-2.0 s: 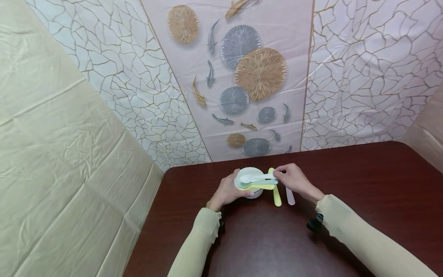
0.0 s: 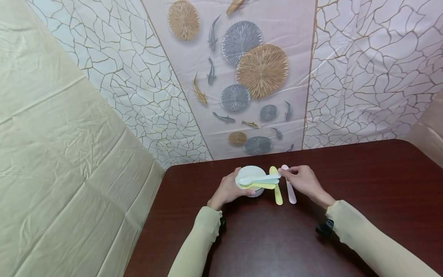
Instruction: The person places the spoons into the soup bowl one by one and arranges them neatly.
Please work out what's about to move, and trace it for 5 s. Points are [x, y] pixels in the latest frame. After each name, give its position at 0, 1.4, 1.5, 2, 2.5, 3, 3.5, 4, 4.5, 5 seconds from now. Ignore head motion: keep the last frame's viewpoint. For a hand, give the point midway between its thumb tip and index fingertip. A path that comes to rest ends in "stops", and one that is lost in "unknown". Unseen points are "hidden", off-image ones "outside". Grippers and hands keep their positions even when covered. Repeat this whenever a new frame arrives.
right hand: [284, 171] [296, 181] [296, 183] [296, 189] [296, 194] [297, 196] stops

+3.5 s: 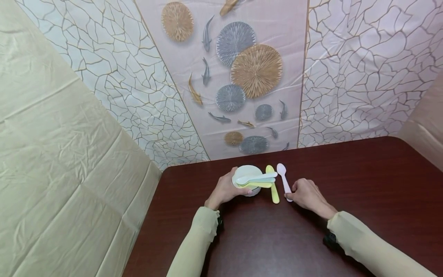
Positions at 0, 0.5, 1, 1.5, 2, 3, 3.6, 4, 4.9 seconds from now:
pale pink plastic spoon: [285, 182] [286, 181] [285, 180] [286, 180] [288, 180] [297, 173] [298, 171] [296, 171] [288, 167]
right hand: [294, 195] [294, 196] [295, 195] [296, 194] [298, 193] [306, 182] [310, 176] [309, 174] [305, 167]

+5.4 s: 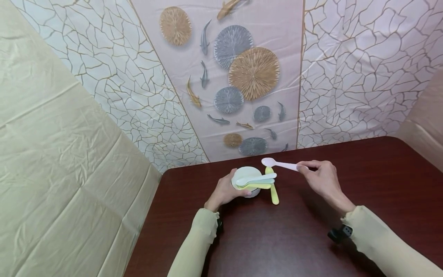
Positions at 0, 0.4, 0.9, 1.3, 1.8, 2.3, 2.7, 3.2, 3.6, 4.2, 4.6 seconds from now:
pale pink plastic spoon: [283, 165] [280, 165] [274, 168] [267, 170] [259, 174] stops
right hand: [301, 164] [300, 163] [293, 164] [286, 164] [277, 166] [272, 165] [270, 167] [270, 170] [275, 169] [281, 173] [281, 178]

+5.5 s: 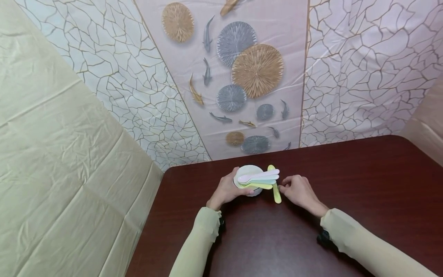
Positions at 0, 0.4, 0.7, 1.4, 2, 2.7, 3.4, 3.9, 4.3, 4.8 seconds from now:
yellow plastic spoon: [275, 185] [275, 185] [275, 185] [275, 185] [276, 184] [276, 183] [277, 181] [279, 180] [282, 177] [287, 173]
right hand: [283, 185] [282, 187] [281, 189] [281, 192] [283, 195] [284, 194] [285, 192] [287, 189] [291, 185] [298, 180]

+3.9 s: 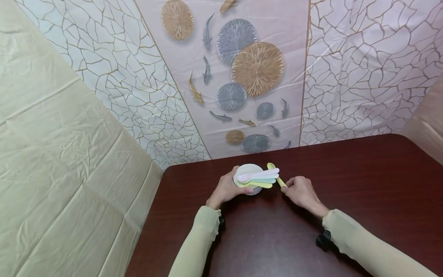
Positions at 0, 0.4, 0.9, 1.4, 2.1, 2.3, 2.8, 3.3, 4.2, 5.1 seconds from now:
yellow plastic spoon: [279, 179] [282, 176] [287, 172] [290, 172] [291, 168] [291, 167] [289, 162] [281, 160] [266, 163] [257, 169]
right hand: [287, 188] [291, 184] [298, 179] [301, 175] [305, 169] [306, 167] [306, 162] [299, 159] [282, 160] [272, 161]

